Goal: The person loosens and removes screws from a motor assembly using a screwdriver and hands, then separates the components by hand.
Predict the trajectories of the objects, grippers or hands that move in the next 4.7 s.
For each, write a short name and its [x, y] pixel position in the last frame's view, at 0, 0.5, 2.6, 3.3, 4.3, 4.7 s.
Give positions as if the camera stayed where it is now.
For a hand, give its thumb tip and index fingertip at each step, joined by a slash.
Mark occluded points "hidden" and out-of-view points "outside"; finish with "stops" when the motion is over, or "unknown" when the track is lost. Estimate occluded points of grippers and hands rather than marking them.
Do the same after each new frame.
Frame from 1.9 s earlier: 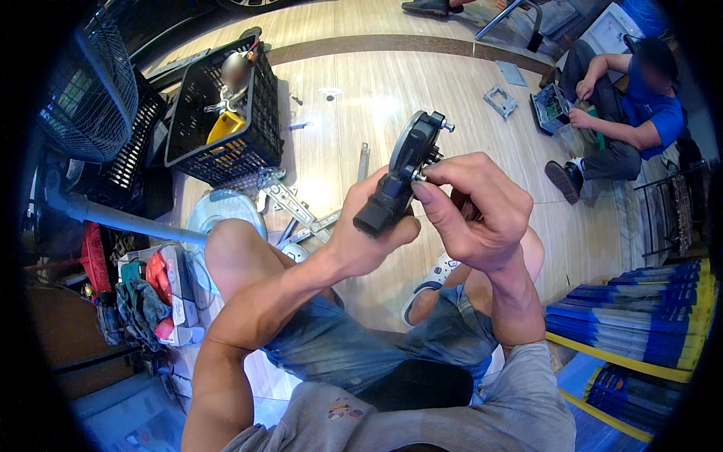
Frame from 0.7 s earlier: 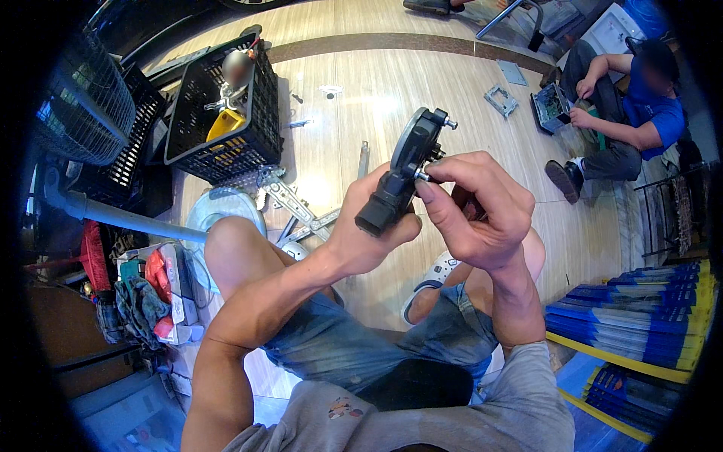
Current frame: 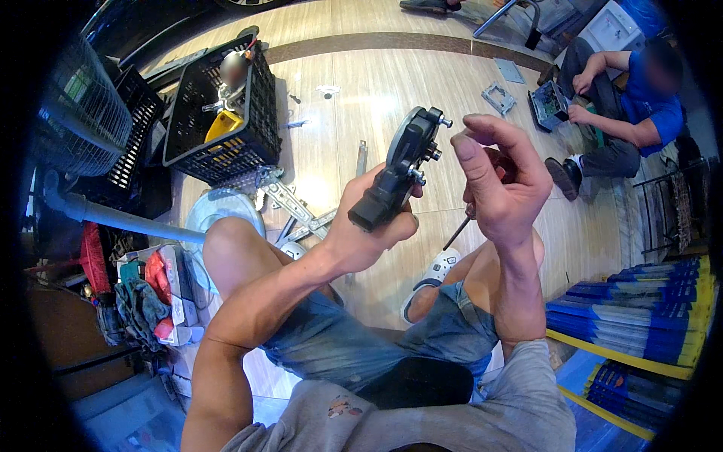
black window motor assembly: [399, 167] [383, 156] [385, 162] [387, 164] [403, 166] [404, 168]
red-handled screwdriver: [470, 216] [470, 220] [471, 216] [479, 201] [472, 219] [468, 215]
left hand: [413, 221]/[416, 195] [398, 202]/[419, 165] [401, 207]/[407, 206] [402, 214]/[402, 216] [411, 220]/[414, 185] [412, 219]/[413, 178]
right hand: [456, 144]/[464, 123] [439, 158]/[439, 147] [428, 170]/[453, 117] [423, 183]/[439, 102] [446, 140]/[449, 121] [445, 136]/[446, 132]

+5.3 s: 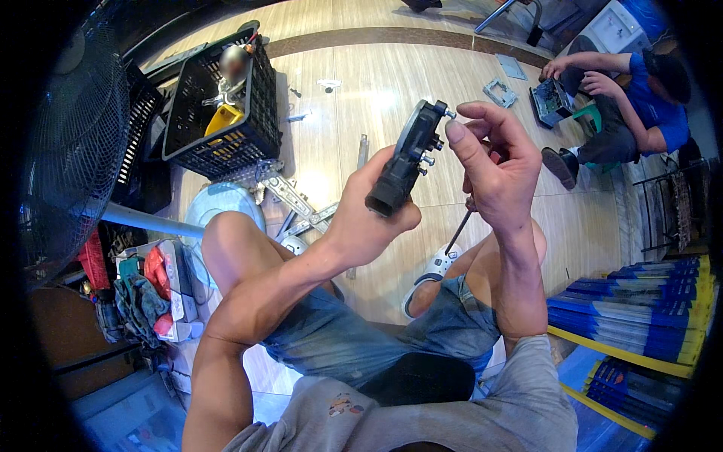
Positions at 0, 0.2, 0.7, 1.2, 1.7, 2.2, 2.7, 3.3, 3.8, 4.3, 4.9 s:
left hand: [415, 212]/[417, 168] [415, 212]/[418, 165] [416, 211]/[418, 173] [416, 212]/[417, 175] [415, 212]/[417, 174] [416, 214]/[419, 159] [416, 214]/[418, 162] [415, 215]/[418, 158] [414, 211]/[416, 170] [410, 216]/[414, 173] [409, 217]/[408, 184]

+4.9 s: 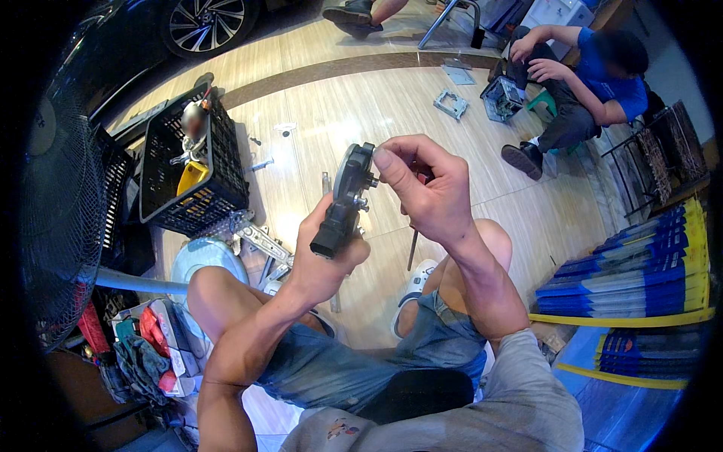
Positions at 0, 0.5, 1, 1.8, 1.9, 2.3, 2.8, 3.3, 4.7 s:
black window motor assembly: [345, 200] [348, 196] [346, 189] [364, 175] [355, 177] [362, 169] [364, 160] [363, 165] [346, 166]
red-handled screwdriver: [417, 224] [419, 219] [409, 218] [418, 208] [409, 209] [411, 202] [423, 218] [413, 237] hidden
left hand: [364, 247]/[358, 217] [366, 243]/[360, 215] [365, 235]/[359, 195] [386, 210]/[364, 169] [387, 206]/[366, 183] [391, 181]/[380, 202] [385, 170]/[388, 192] [386, 190]/[371, 156] [353, 197]/[342, 161]
right hand: [378, 162]/[383, 149] [383, 159]/[386, 150] [381, 157]/[383, 156] [393, 137]/[389, 142] [380, 136]/[377, 141] [385, 137]/[383, 139] [389, 162]/[392, 166] [380, 181]/[381, 177] [359, 186]/[363, 178]

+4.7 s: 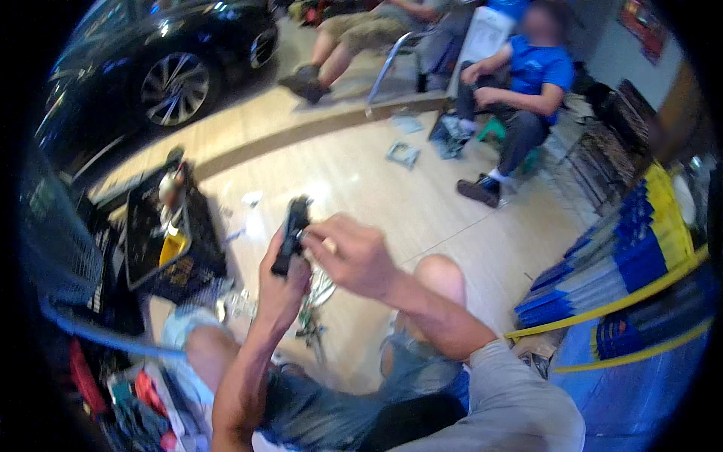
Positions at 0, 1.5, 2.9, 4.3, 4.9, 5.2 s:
black window motor assembly: [291, 235] [309, 229] [306, 225] [284, 237] [289, 244] [272, 238]
red-handled screwdriver: hidden [360, 282] [360, 278] [338, 284] [344, 293] [334, 286]
left hand: [299, 259]/[289, 232] [336, 240]/[307, 210] [325, 243]/[296, 213] [302, 248]/[294, 226] [299, 250]/[292, 228] [280, 242]/[284, 234]
right hand: [301, 250]/[303, 242] [334, 215]/[330, 221] [324, 222]/[325, 216] [297, 237]/[299, 232] [296, 236]/[299, 233] [283, 241]/[288, 229]

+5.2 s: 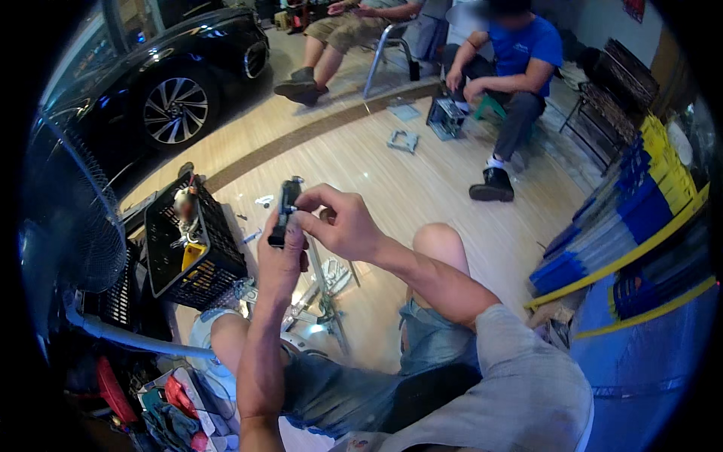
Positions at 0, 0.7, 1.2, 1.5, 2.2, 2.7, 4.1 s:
black window motor assembly: [284, 212] [281, 213] [286, 216] [286, 216] [260, 212] stops
red-handled screwdriver: [345, 251] [343, 249] [349, 254] [348, 257] [381, 257] [374, 200] [332, 176]
left hand: [290, 213]/[295, 210] [290, 215]/[296, 218] [300, 218]/[300, 213] [299, 217]/[295, 219] [262, 209]/[277, 210] [253, 210]/[273, 209] [248, 212]/[272, 204]
right hand: [293, 213]/[297, 203] [293, 211]/[297, 205] [297, 206]/[304, 212] [296, 204]/[307, 223] [352, 231]/[358, 234] [356, 132]/[362, 155] [367, 149]/[385, 115]

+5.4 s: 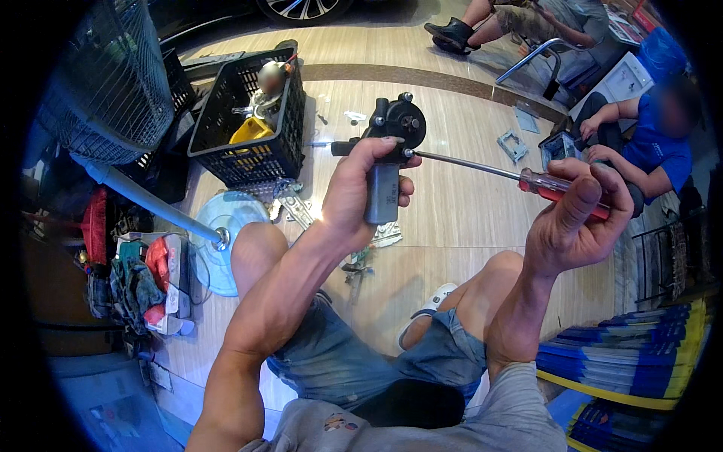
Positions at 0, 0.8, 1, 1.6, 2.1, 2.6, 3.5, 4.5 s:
black window motor assembly: [387, 147] [388, 148] [387, 148] [384, 147] [386, 149] [386, 149] [379, 137] [350, 147]
red-handled screwdriver: [523, 179] [514, 178] [518, 175] [519, 160] [514, 163] [514, 164] [496, 157] [464, 154]
right hand: [584, 183]/[600, 166] [549, 185]/[595, 163] [569, 170]/[594, 145] [553, 158]/[590, 118] [550, 163]/[594, 120] [551, 162]/[589, 123] [506, 174]/[536, 133] [493, 162]/[516, 126]

